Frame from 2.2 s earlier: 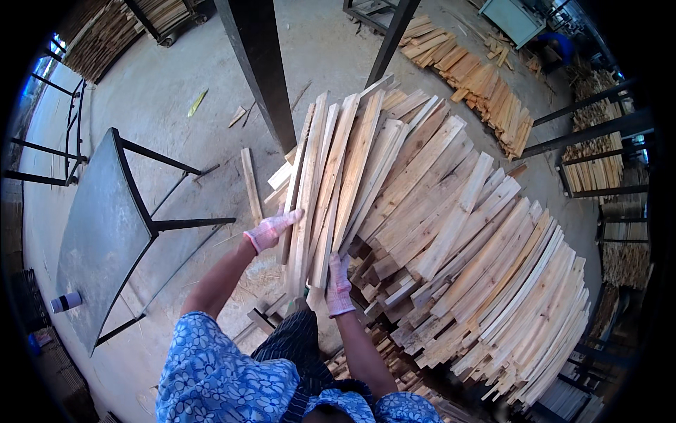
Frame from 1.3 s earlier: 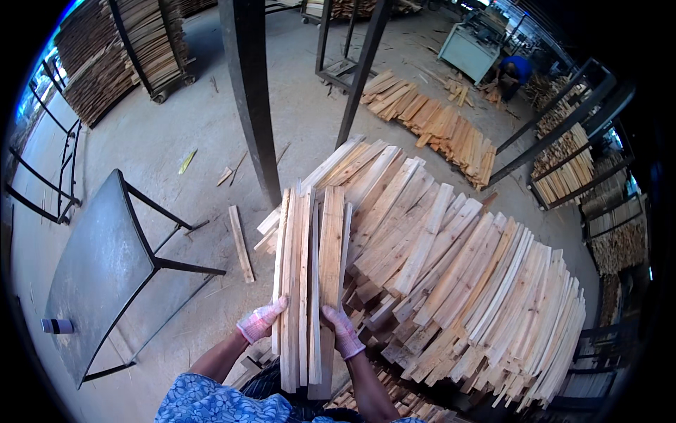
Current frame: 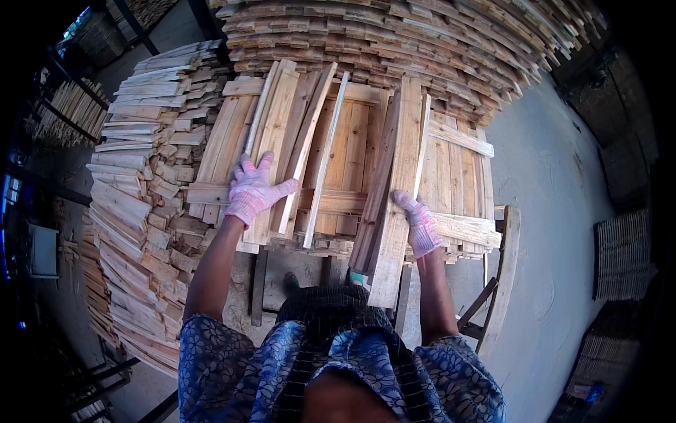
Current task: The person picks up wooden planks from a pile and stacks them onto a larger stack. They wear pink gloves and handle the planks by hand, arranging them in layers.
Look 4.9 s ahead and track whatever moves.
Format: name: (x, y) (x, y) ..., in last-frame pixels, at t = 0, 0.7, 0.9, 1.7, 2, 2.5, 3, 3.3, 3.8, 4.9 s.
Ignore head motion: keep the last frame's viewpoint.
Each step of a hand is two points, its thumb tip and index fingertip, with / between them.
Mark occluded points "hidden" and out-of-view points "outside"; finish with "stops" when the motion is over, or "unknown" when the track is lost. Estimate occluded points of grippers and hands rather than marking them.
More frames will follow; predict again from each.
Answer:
large bundle of wooden planks: (336, 164) (364, 175) (357, 175) (362, 169) (370, 175) (372, 181) (368, 176) (361, 175) (362, 173) (362, 183)
left hand: (290, 185)/(260, 155) (329, 181)/(317, 156) (318, 173)/(307, 154) (405, 188)/(398, 168) (395, 170)/(386, 157) (417, 213)/(411, 191) (422, 213)/(421, 186) (430, 218)/(419, 186) (440, 220)/(430, 192) (314, 187)/(294, 162)
right hand: (396, 194)/(399, 184) (474, 202)/(485, 190) (470, 191)/(483, 172) (431, 173)/(436, 163) (405, 169)/(407, 154) (465, 197)/(480, 179) (465, 197)/(479, 181) (440, 183)/(457, 169) (445, 207)/(453, 181) (466, 151)/(459, 127)

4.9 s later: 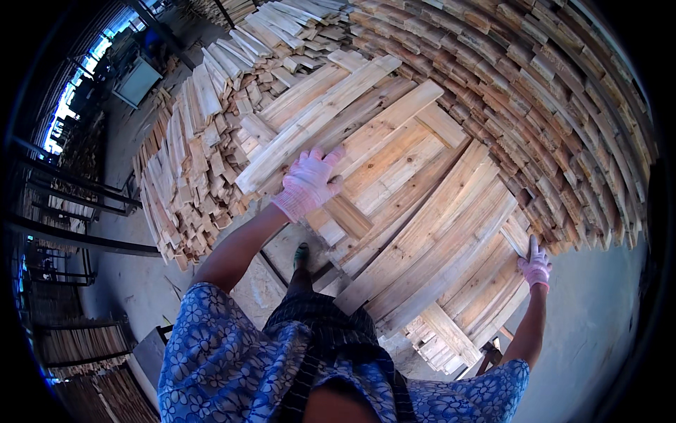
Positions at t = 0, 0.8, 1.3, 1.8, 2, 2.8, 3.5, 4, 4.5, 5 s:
large bundle of wooden planks: (407, 217) (370, 166) (380, 186) (413, 211) (437, 250) stops
pale wooden plank: hidden hidden hidden (341, 116) (338, 143) (322, 145) stops
left hand: (338, 180)/(338, 148) (283, 115)/(284, 94) (286, 118)/(286, 95) (309, 149)/(316, 117) (310, 143)/(314, 115) (406, 253)/(418, 210) (329, 279)/(334, 253) (205, 222)/(199, 218) (186, 222)/(173, 229) (180, 211)/(169, 213)
right hand: (520, 265)/(533, 237) (346, 124)/(391, 140) (381, 166)/(421, 162) (380, 189)/(420, 186) (430, 262)/(465, 261) (483, 241)/(499, 239) (501, 280)/(504, 274) (248, 227)/(252, 200) (176, 194)/(170, 182) (176, 175)/(172, 159)

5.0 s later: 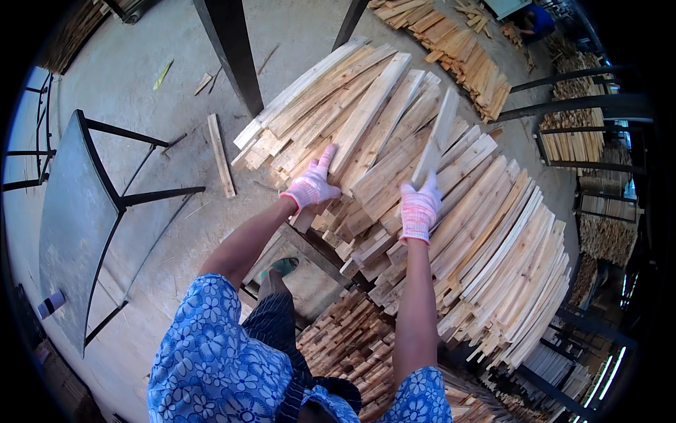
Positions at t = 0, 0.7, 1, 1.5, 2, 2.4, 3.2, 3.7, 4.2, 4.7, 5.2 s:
small bundle of wooden planks: (375, 132) (374, 166) (364, 163) (322, 233) (341, 223) (407, 413) outside outside outside outside outside
left hand: (340, 193)/(331, 146) (347, 241)/(333, 199) (344, 206)/(344, 190) (287, 286)/(300, 271) (284, 317)/(285, 281) outside/(389, 412) outside outside/(372, 421) outside outside (361, 421)/(379, 417)
right hand: (406, 184)/(436, 168) (359, 202)/(392, 194) (352, 198)/(383, 186) (313, 284)/(335, 262) (340, 314)/(371, 273) outside outside outside outside outside outside

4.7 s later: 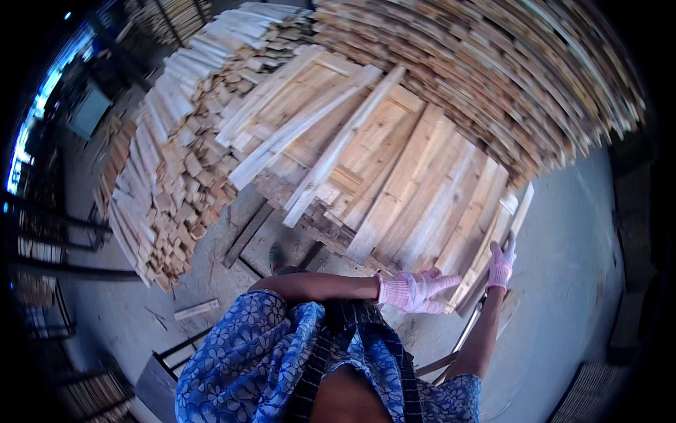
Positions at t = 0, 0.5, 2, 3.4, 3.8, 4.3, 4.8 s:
small bundle of wooden planks: (488, 233) (466, 239) (472, 233) stops
pair of pale narrow planks: hidden hidden hidden (126, 168) (279, 108) (511, 265) (493, 249)
left hand: (434, 303)/(449, 274) (224, 189)/(214, 173) (222, 231)/(221, 223) (152, 197)/(156, 199) (257, 230)/(255, 201) (360, 248)/(361, 220) (345, 210)/(337, 182)
right hand: (495, 245)/(511, 234) (490, 204)/(496, 193) (501, 234)/(511, 229) (181, 151)/(177, 133) (273, 124)/(316, 106) (494, 268)/(517, 259) (494, 245)/(500, 238)

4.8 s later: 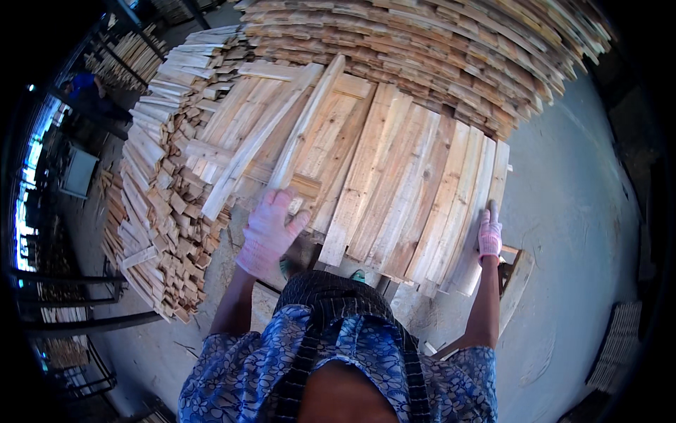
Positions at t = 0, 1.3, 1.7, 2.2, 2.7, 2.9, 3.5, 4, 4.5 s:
tan wooden plank: (304, 127) (252, 136) (344, 148) (415, 157) (442, 138) (441, 137) (428, 130) stops
pale wooden plank: (259, 134) (245, 120) (241, 121) (216, 186) (331, 291) (360, 290) (357, 299) (345, 274) (350, 250)
left hand: (304, 217)/(291, 192) (246, 137)/(242, 116) (243, 133)/(234, 111) (235, 202)/(225, 186) (337, 292)/(342, 294) (362, 285)/(371, 285) (366, 285)/(377, 288) (357, 265)/(367, 262) (380, 256)/(388, 248)
right hand: (485, 212)/(492, 203) (258, 134)/(287, 112) (363, 181)/(354, 142) (425, 169)/(406, 144) (439, 149)/(422, 129) (438, 147)/(420, 128) (490, 191)/(502, 180) (488, 192)/(500, 187) (415, 257)/(409, 224)

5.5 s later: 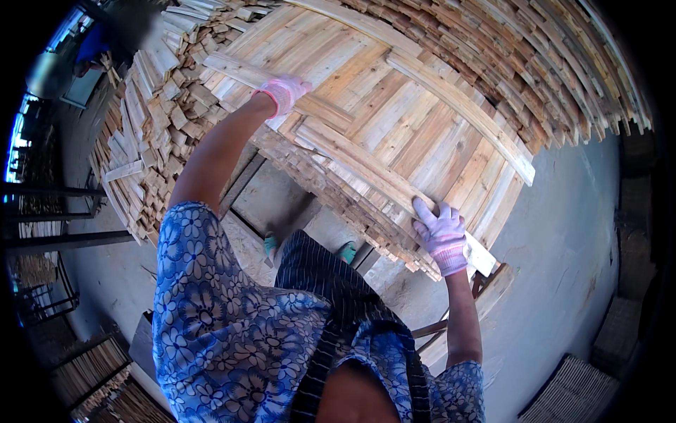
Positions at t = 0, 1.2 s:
pale wooden plank: (396, 188) (409, 198)
left hand: (283, 100)/(304, 88) (313, 107)/(322, 94)
right hand: (417, 226)/(417, 203) (300, 215)/(303, 205)

